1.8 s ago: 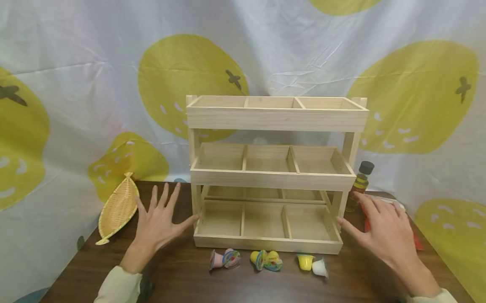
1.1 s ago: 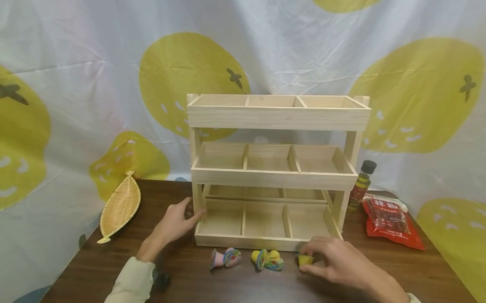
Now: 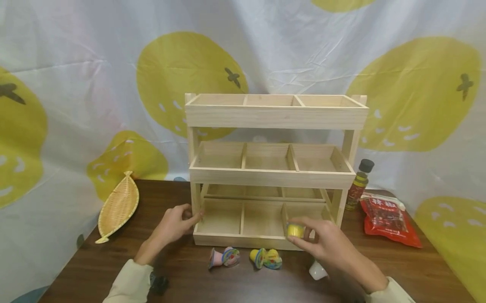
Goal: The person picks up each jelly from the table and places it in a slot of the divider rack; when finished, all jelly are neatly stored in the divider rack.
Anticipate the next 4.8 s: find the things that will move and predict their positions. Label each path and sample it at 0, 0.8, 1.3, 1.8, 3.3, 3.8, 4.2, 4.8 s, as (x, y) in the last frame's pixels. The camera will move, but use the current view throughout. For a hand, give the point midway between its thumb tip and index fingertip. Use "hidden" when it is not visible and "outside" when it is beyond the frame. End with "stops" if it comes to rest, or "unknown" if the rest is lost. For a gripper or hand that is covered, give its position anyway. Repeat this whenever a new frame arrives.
right hand: (288, 228) (295, 219) (296, 222) (291, 219) (291, 218) (299, 216) (314, 231) (312, 261)

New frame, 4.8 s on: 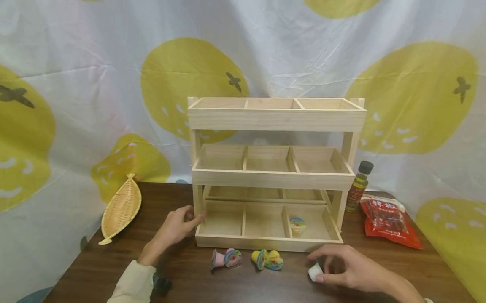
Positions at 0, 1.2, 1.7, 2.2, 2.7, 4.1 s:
white jelly cup: (316, 273) (311, 248) (312, 228) (314, 227) (313, 225) hidden
right hand: (313, 262) (309, 242) (308, 222) (306, 222) (302, 221) (300, 212)

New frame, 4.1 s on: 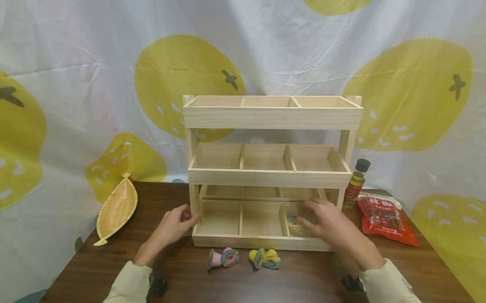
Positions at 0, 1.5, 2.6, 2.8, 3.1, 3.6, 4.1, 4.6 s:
yellow jelly cup: (271, 259) (278, 264) (278, 263) (275, 265) (276, 260) (278, 220) (273, 221) (274, 222)
right hand: (297, 211) (273, 252) (277, 259) (276, 261) (275, 255) (276, 217) (272, 218) (271, 218)

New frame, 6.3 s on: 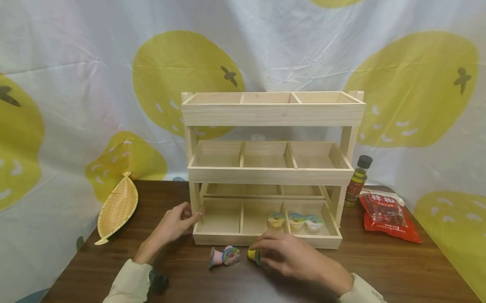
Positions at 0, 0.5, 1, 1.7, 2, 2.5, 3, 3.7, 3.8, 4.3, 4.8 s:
yellow jelly cup: (254, 255) (255, 262) (257, 259) (260, 258) (259, 258) (257, 225) (259, 217) stops
right hand: (259, 249) (258, 250) (258, 247) (256, 253) (255, 254) (254, 223) (256, 213) stops

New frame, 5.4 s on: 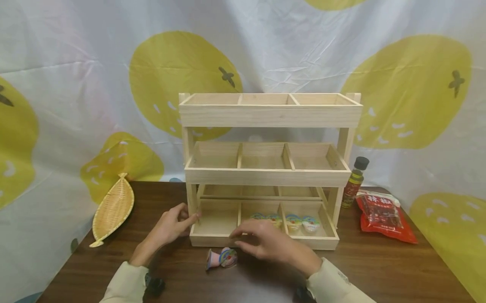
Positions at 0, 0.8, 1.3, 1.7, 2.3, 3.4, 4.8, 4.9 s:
pink jelly cup: (228, 257) (226, 262) (229, 267) (232, 265) (232, 266) (227, 220) stops
right hand: (237, 236) (232, 260) (232, 254) (234, 255) (230, 261) (227, 215) stops

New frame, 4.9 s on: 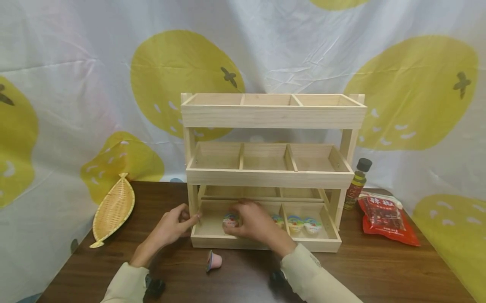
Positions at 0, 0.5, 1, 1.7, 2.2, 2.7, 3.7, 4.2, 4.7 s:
pink jelly cup: (214, 261) (214, 261) (213, 259) (209, 257) (208, 263) (214, 269) (219, 224) (213, 220) (213, 223)
right hand: (231, 216) (217, 248) (225, 259) (210, 252) (206, 260) (210, 269) (217, 223) (211, 217) (213, 217)

